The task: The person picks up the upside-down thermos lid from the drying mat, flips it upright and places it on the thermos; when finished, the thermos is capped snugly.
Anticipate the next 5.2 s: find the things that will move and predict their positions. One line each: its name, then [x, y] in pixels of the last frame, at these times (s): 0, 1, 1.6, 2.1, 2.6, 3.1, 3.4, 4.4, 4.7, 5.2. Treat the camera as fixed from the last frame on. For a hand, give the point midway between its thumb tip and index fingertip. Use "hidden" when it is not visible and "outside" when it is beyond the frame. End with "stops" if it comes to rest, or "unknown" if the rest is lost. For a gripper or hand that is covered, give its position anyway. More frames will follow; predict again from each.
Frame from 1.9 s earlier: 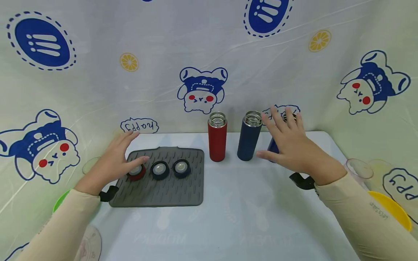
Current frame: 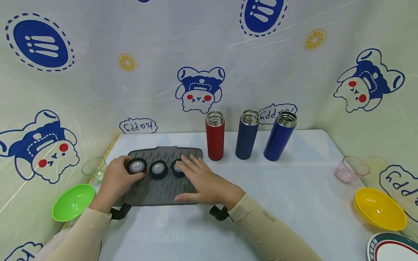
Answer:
red thermos lid: [137, 167] [181, 174] [192, 169] [192, 167] [196, 129] [210, 112] [213, 112] stops
left hand: [134, 168] [180, 176] [186, 167] [191, 164] [195, 127] [209, 108] [212, 110] [213, 113] [212, 111] [215, 108]
right hand: [174, 181] [183, 171] [193, 170] [198, 165] [216, 140] [214, 134] stops

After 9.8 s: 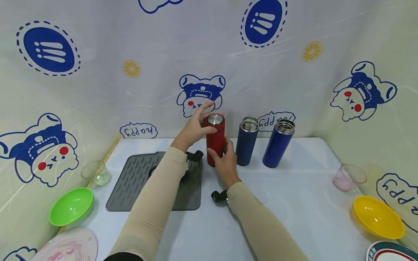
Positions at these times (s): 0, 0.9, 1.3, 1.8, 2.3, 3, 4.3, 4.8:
left hand: [215, 116] [217, 117] [219, 116] [216, 117] [216, 119] [199, 128] [150, 164] [152, 170]

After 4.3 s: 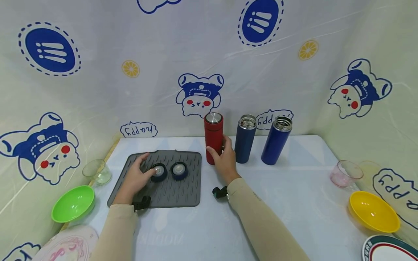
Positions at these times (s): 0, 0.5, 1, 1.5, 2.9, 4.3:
dark blue thermos lid: [159, 173] [158, 172] [157, 171] [155, 163] [185, 149] [209, 159]
left hand: [150, 162] [152, 168] [158, 168] [156, 160] [186, 148] [210, 159]

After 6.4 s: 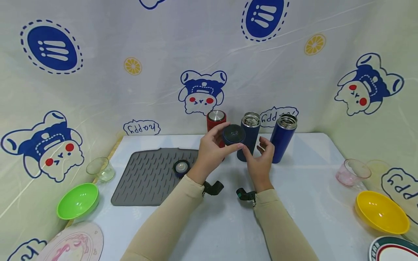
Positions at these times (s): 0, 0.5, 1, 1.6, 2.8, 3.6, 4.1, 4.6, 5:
dark blue thermos lid: [233, 135] [251, 119] stops
left hand: [234, 134] [251, 117] [253, 110] [253, 112] [254, 107] [258, 110] stops

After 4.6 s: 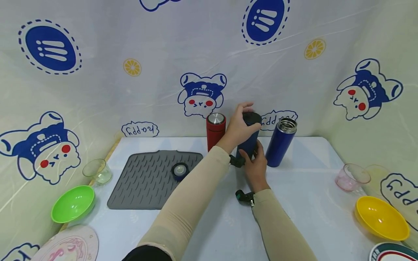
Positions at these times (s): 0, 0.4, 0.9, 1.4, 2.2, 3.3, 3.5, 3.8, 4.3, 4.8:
left hand: [257, 113] [258, 113] [257, 114] [259, 114] [257, 114] [257, 113] [257, 116] [255, 122] [228, 121] [177, 129]

